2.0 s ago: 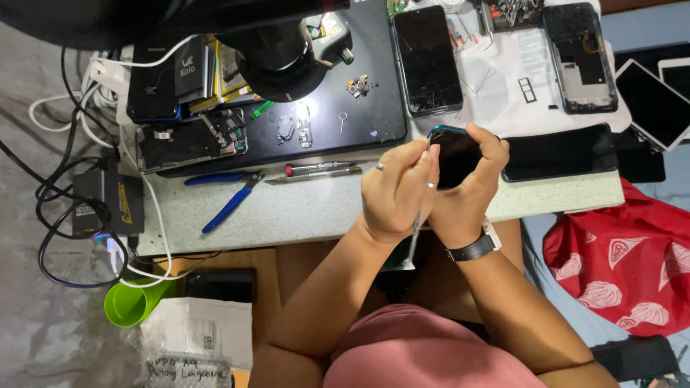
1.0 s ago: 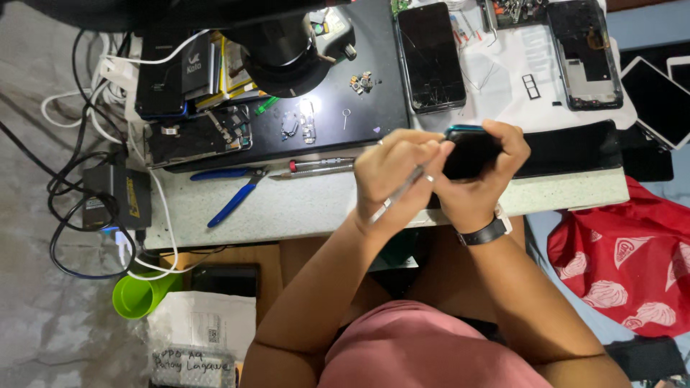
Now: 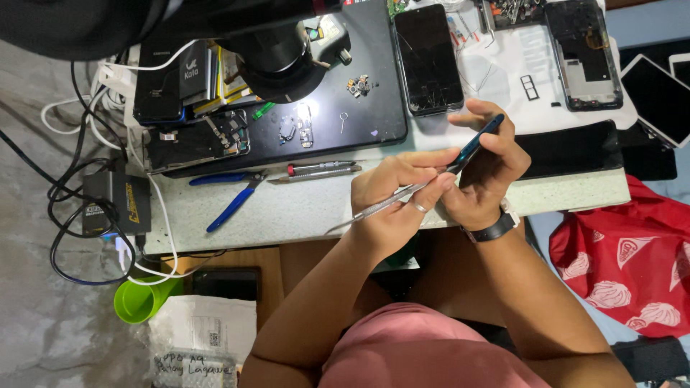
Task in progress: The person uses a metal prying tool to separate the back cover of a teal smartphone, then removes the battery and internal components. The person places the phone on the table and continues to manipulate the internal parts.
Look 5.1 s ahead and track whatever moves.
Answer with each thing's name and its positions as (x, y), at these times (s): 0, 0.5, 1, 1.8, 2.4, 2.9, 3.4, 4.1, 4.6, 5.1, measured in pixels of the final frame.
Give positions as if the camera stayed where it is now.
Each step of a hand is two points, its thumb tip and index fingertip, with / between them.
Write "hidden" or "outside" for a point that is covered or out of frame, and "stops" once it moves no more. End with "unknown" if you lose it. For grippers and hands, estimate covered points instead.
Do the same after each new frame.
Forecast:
smartphone body: (475, 153) (490, 145) (509, 138) (509, 152) (485, 164) (445, 178) (433, 178) (439, 172) stops
teal phone back cover: (474, 143) (488, 136) (507, 135) (505, 146) (486, 155) (441, 170) (430, 171) (438, 164) stops
metal prying tool: (386, 203) (415, 205) (434, 222) (422, 183) (381, 206) (396, 260) (399, 255) (423, 269) (416, 262) (417, 279)
left hand: (448, 180)/(424, 175) (467, 177)/(446, 171) (475, 182)/(462, 180) (468, 179)/(453, 175) (434, 188)/(412, 175) (420, 218)/(425, 211) (418, 219)/(423, 215) (439, 218)/(429, 217) (433, 216)/(432, 211) (439, 208)/(429, 212)
right hand: (436, 179)/(489, 138) (459, 170)/(511, 128) (506, 136)/(555, 117) (485, 163)/(546, 136) (443, 182)/(537, 136) (405, 204)/(473, 140) (403, 198)/(449, 148) (424, 187)/(450, 146) (424, 179)/(451, 145) (420, 188)/(456, 142)

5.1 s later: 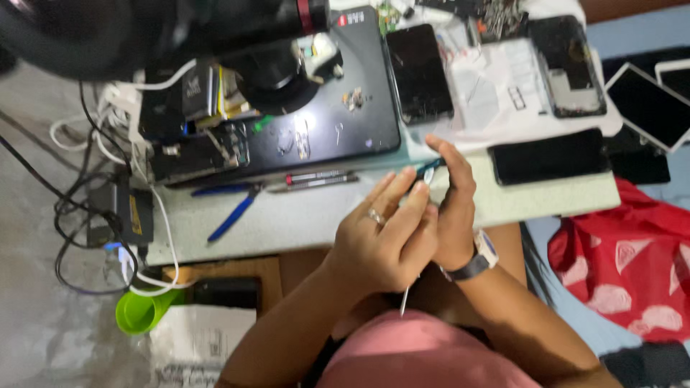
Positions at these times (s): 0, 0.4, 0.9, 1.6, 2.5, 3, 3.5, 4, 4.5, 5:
smartphone body: (430, 172) (440, 169) (448, 160) (451, 169) (480, 171) (471, 179) (471, 183) (469, 185) (438, 155) (433, 170)
teal phone back cover: (428, 167) (439, 162) (448, 154) (451, 163) (471, 160) (468, 171) (468, 175) (466, 179) (435, 174) (434, 181)
metal prying tool: (411, 275) (399, 230) (402, 244) (397, 215) (394, 180) (420, 170) (420, 170) (423, 171) (403, 182) (376, 179)
left hand: (432, 207)/(422, 210) (422, 217)/(418, 199) (433, 209)/(433, 190) (428, 210)/(422, 198) (420, 205)/(406, 182) (433, 227)/(423, 155) (430, 225)/(425, 159) (427, 229)/(426, 165) (390, 207)/(396, 159) (386, 196)/(378, 182)
right hand: (415, 191)/(448, 146) (395, 203)/(453, 148) (407, 187)/(463, 133) (409, 202)/(471, 150) (499, 162)/(525, 128) (504, 189)/(514, 128) (500, 187)/(517, 134) (496, 185)/(514, 134) (486, 197)/(481, 156) (468, 181)/(481, 168)

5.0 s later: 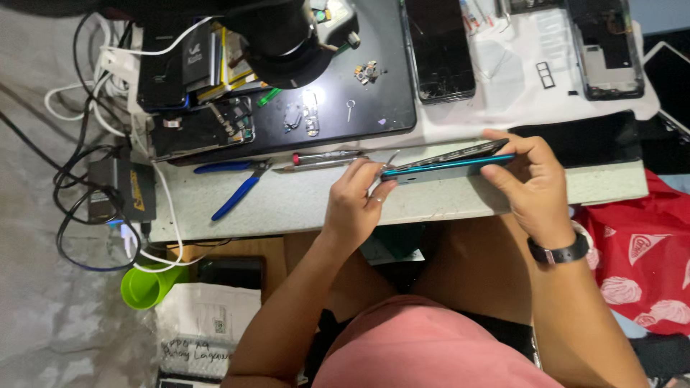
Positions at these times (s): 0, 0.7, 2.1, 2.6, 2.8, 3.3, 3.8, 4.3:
smartphone body: (447, 156) (444, 167) (681, 135) (431, 176) (381, 158) (361, 157) (369, 161) (397, 155)
teal phone back cover: (447, 169) (431, 179) (432, 186) (432, 186) (432, 186) (534, 119) (597, 42) (606, 46)
metal prying tool: (385, 165) (339, 159) (373, 221) (338, 196) (324, 186) (305, 185) (309, 185) (341, 183)
left hand: (394, 184)/(387, 168) (342, 163)/(356, 163) (373, 213)/(377, 203) (400, 210)/(404, 182) (355, 184)/(360, 160) (335, 185)/(339, 162) (341, 189)/(343, 167) (370, 188)/(372, 162)
right hand: (485, 170)/(500, 156) (431, 187)/(436, 174) outside (447, 193)/(459, 151) (466, 190)/(498, 124) (536, 186)/(569, 132) (560, 89)/(639, 55) (555, 106)/(604, 78)

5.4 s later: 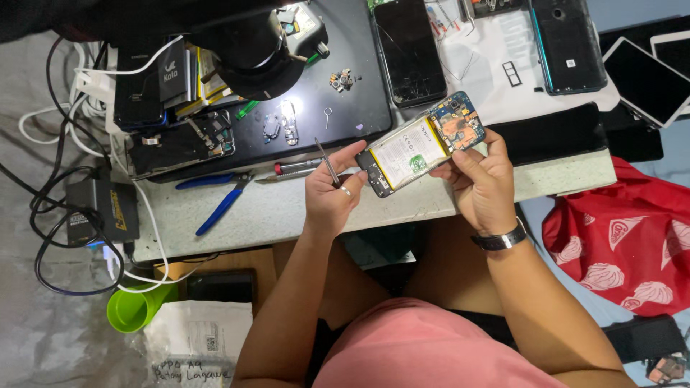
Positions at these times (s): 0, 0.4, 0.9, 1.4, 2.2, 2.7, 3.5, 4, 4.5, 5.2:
smartphone body: (420, 144) (418, 146) (385, 190) (389, 180) (389, 174) stops
metal prying tool: (329, 165) (331, 163) (312, 166) (335, 176) (318, 108) (327, 84) (316, 166) (319, 165) (324, 165) (316, 169)
metal craft knife: (295, 175) (295, 175) (295, 175) (295, 175) (295, 175) (295, 175) (295, 175) (295, 175) (295, 175) (307, 161)
left hand: (363, 178)/(362, 145) (365, 176)/(364, 147) (341, 178)/(346, 169) (346, 177)/(340, 161) (305, 147)/(311, 122) (328, 109)/(329, 95) (302, 178)/(307, 167) (308, 176)/(308, 169) (305, 174)/(311, 156) (307, 173)/(311, 157)
right hand: (459, 152)/(471, 129) (462, 150)/(474, 127) (439, 204)/(457, 137) (427, 209)/(433, 147) (426, 200)/(432, 153) (426, 200)/(434, 153) (432, 197)/(435, 150) (434, 194)/(437, 148) (437, 196)/(440, 152) (336, 201)/(332, 167)

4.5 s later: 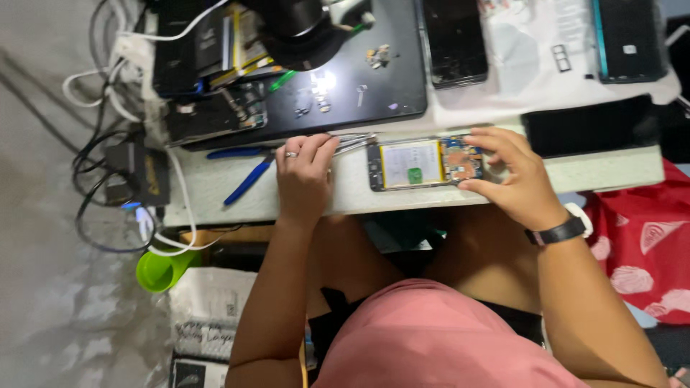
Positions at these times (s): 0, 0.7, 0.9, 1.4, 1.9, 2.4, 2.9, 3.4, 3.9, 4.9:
metal prying tool: (347, 149) (337, 150) (335, 136) (356, 135) (358, 130) (403, 118) (417, 57) (405, 52) stops
red-capped precision screwdriver: (345, 138) (339, 144) (333, 144) (346, 144) (349, 140) (343, 157) (346, 186) (401, 136) (402, 132) (328, 166)
metal craft knife: (349, 143) (342, 149) (339, 153) (344, 149) (337, 153) (341, 161) (346, 158) (397, 161) (394, 166) (395, 54)
left hand: (327, 156)/(334, 139) (329, 155)/(334, 140) (326, 150)/(329, 137) (332, 161)/(342, 139) (337, 145)/(345, 131) (354, 154)/(342, 143) (348, 162)/(339, 161) (398, 109)/(387, 119) (396, 107)/(384, 116) (356, 160)/(343, 159)
right hand: (462, 188)/(470, 142) (357, 186)/(355, 151) (354, 186)/(355, 148) (365, 142)/(365, 138) (366, 133)/(369, 133) (432, 99)/(427, 93) (401, 19)/(409, 18) (431, 41)/(430, 37) (398, 184)/(417, 174) (397, 67)/(410, 60)

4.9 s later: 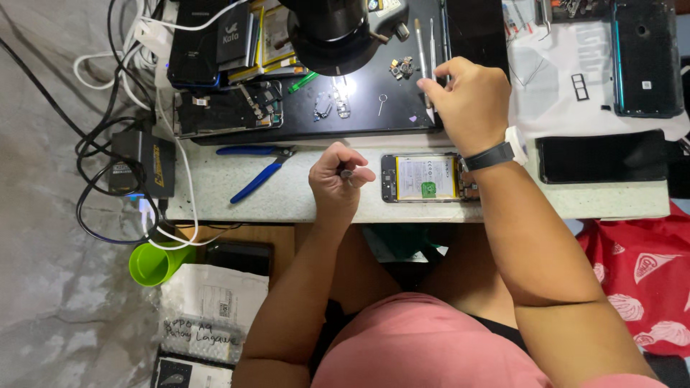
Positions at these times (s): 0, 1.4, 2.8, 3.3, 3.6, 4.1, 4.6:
smartphone body: (436, 178) (436, 178) (436, 178) (454, 176) (454, 176) (448, 175) (446, 174)
red-capped precision screwdriver: (347, 174) (396, 171) (375, 143) (396, 181) (402, 183) stops
left hand: (376, 170)/(361, 167) (392, 179)/(386, 162) (378, 151)/(350, 133) (413, 192)/(413, 169) (419, 202)/(412, 176) stops
right hand: (424, 83)/(437, 78) (435, 190)/(437, 181) (459, 221)/(463, 213) (462, 210)/(471, 190) (464, 210)/(469, 198) (463, 206)/(469, 197) (464, 201)/(468, 191)

